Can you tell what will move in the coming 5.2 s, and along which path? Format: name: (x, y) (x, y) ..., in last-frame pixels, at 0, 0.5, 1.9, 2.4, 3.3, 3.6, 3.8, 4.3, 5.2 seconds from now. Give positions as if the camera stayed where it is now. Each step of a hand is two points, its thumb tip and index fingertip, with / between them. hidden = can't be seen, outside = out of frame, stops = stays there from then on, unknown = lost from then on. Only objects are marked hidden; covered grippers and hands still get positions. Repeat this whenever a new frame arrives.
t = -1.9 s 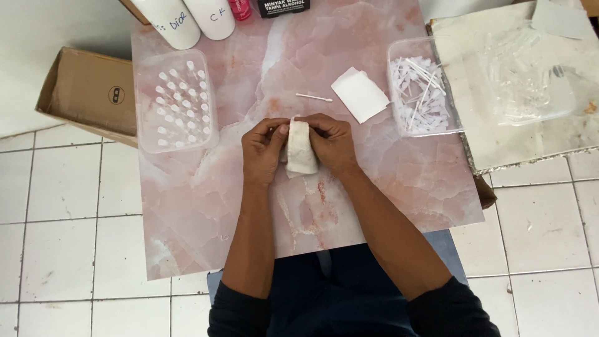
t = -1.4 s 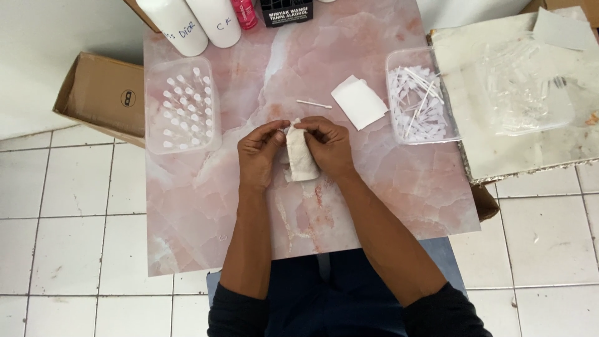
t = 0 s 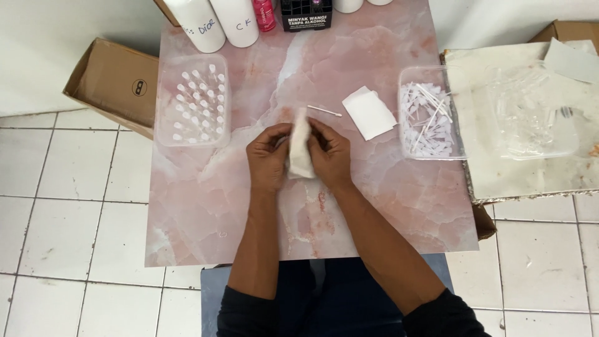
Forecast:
off-white cloth: (300, 146) (305, 147) (294, 146) (302, 140) (300, 123) (307, 113) (304, 109) (310, 108) (315, 104)
left hand: (297, 135)/(292, 127) (302, 138)/(298, 132) (291, 130)/(288, 123) (294, 129)/(293, 118) (298, 115)/(296, 108) (302, 104)/(298, 91) (297, 100)/(294, 82) (299, 94)/(295, 76) (305, 99)/(309, 84)
right hand: (309, 133)/(304, 122) (311, 125)/(307, 121) (293, 132)/(290, 120) (299, 119)/(299, 123) (296, 103)/(297, 99) (311, 94)/(303, 92) (305, 97)/(302, 91) (321, 92)/(313, 91) (313, 89)/(312, 88)

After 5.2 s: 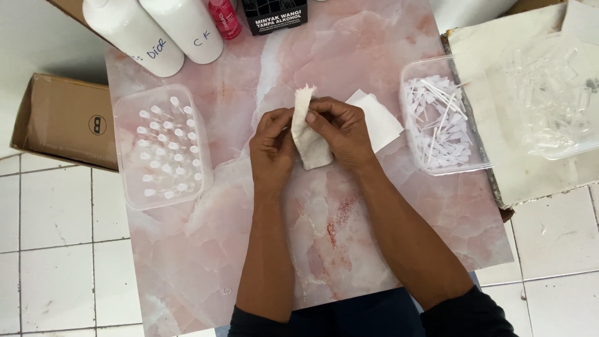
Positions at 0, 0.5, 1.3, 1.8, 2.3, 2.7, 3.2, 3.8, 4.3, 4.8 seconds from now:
off-white cloth: (309, 131) (302, 130) (301, 141) (300, 139) (300, 142) (303, 139) (299, 141) (300, 148) (291, 128) (291, 127)
left hand: (295, 124)/(298, 107) (298, 126)/(284, 111) (285, 118)/(273, 103) (289, 120)/(281, 103) (289, 117)/(286, 102) (297, 124)/(287, 111) (289, 120)/(285, 111) (288, 124)/(281, 117) (281, 120)/(281, 113) (283, 125)/(279, 115)
right hand: (304, 114)/(302, 111) (291, 130)/(301, 110) (293, 122)/(293, 118) (292, 123)/(297, 121) (291, 122)/(294, 105) (299, 116)/(296, 105) (292, 121)/(297, 108) (290, 127)/(290, 118) (292, 127)/(289, 115) (291, 130)/(296, 109)

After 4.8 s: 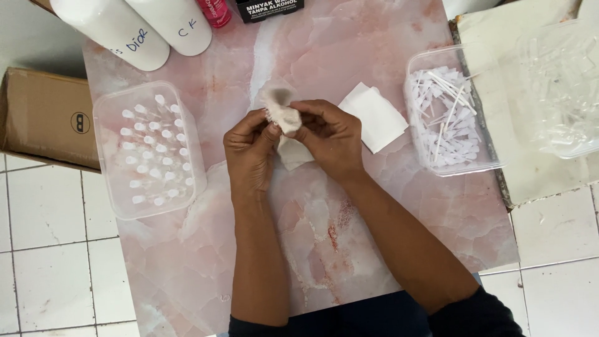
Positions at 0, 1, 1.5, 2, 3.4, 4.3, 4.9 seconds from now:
off-white cloth: (287, 124) (280, 128) (300, 140) (301, 137) (298, 130) (257, 189) (274, 198)
small clear glass vial: (270, 116) hidden hidden (282, 111) (282, 114) (235, 109) (268, 116)
left hand: (279, 121)/(274, 109) (274, 116)/(274, 111) (292, 125)/(287, 120) (287, 118)/(277, 98) (297, 118)/(282, 103) (237, 113)/(225, 100) (279, 120)/(273, 108)
right hand: (287, 127)/(292, 104) (283, 126)/(277, 115) (297, 118)/(294, 125) (292, 124)/(296, 111) (295, 110)/(287, 129) (252, 187)/(283, 199) (257, 179)/(280, 187)

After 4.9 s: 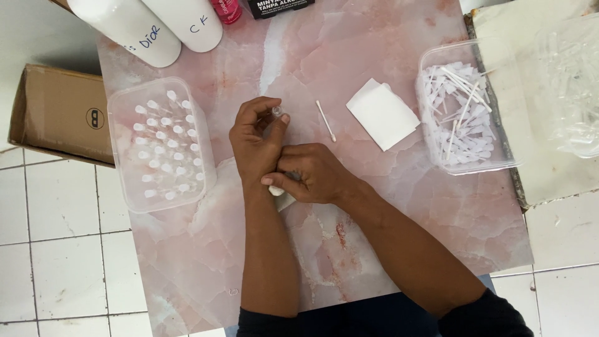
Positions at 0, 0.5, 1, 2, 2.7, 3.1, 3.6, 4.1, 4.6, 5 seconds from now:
off-white cloth: (281, 195) (285, 189) (307, 184) stops
small clear glass vial: (276, 112) (274, 112) (279, 110) (291, 117) (287, 111) (279, 110) (286, 107) (288, 113) stops
white cotton swab: (326, 121) (326, 121) (326, 116) (309, 113) (302, 108) (298, 105) (306, 100) (308, 108) stops
left hand: (287, 116)/(281, 104) (277, 117)/(277, 100) (288, 116)/(280, 98) (302, 120)/(298, 102) (279, 107)/(283, 103) (286, 115)/(278, 97) (275, 105)/(284, 103) (295, 117)/(287, 101) (297, 116)/(289, 100) (291, 112)/(277, 89)
right hand: (264, 175)/(287, 184) (273, 157)/(294, 177) (321, 122)/(330, 112) (309, 112)/(315, 106) (320, 105)/(313, 106) (317, 105)/(308, 98) (327, 92)/(324, 91) (328, 85)/(320, 105) (327, 86)/(320, 104) (321, 93)/(316, 109)

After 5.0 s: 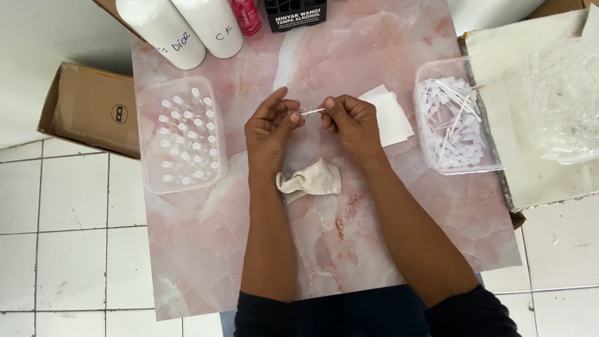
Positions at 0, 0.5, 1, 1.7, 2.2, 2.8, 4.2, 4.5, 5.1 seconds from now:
small clear glass vial: (296, 115) (298, 111) (296, 108) (286, 109) (290, 110) (294, 112) (311, 125) (309, 123) (307, 134)
white cotton swab: (315, 110) (314, 109) (311, 105) (304, 110) (310, 105) (318, 105) (323, 116) (345, 106) (334, 117)
left hand: (299, 112)/(288, 92) (297, 111)/(295, 103) (293, 109)/(290, 101) (291, 111)/(286, 97) (284, 104)/(290, 105) (299, 118)/(290, 105) (317, 131)/(314, 112) (313, 131)/(308, 113) (315, 141)/(304, 120)
right hand: (326, 97)/(321, 111) (327, 101)/(321, 102) (324, 104)/(319, 97) (317, 112)/(313, 113) (325, 101)/(321, 106) (334, 96)/(328, 109) (339, 96)/(330, 110) (370, 89)/(356, 99) (321, 120)/(324, 116)

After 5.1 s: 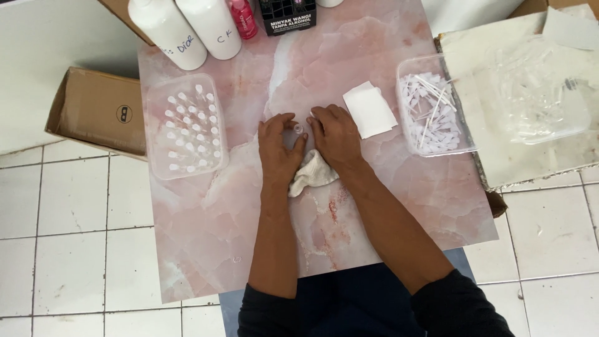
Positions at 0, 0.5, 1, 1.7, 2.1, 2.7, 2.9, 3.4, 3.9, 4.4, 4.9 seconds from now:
white cotton swab: (322, 114) (314, 122) (319, 127) (319, 127) (319, 127) (319, 127) (319, 127) (319, 127) hidden hidden hidden
small white vial stopper: hidden hidden hidden hidden hidden hidden (335, 89) (307, 108) (301, 117) (298, 126) hidden
left hand: (305, 136)/(294, 117) (295, 143)/(284, 114) (387, 113)/(390, 109) (421, 109)/(421, 107) (421, 110)/(424, 100) (398, 93)/(400, 79) (343, 96)/(334, 79) (289, 120)/(284, 107) (309, 134)/(296, 119) (310, 134)/(298, 122) (308, 132)/(299, 123)
right hand: (310, 116)/(313, 112) (323, 125)/(320, 124) (398, 125)/(391, 122) (425, 109)/(418, 107) (426, 105)/(413, 100) (395, 85)/(403, 64) (336, 93)/(345, 83) (307, 109)/(308, 106) (298, 115)/(300, 113) (299, 120)/(297, 119) (299, 121)/(295, 123)

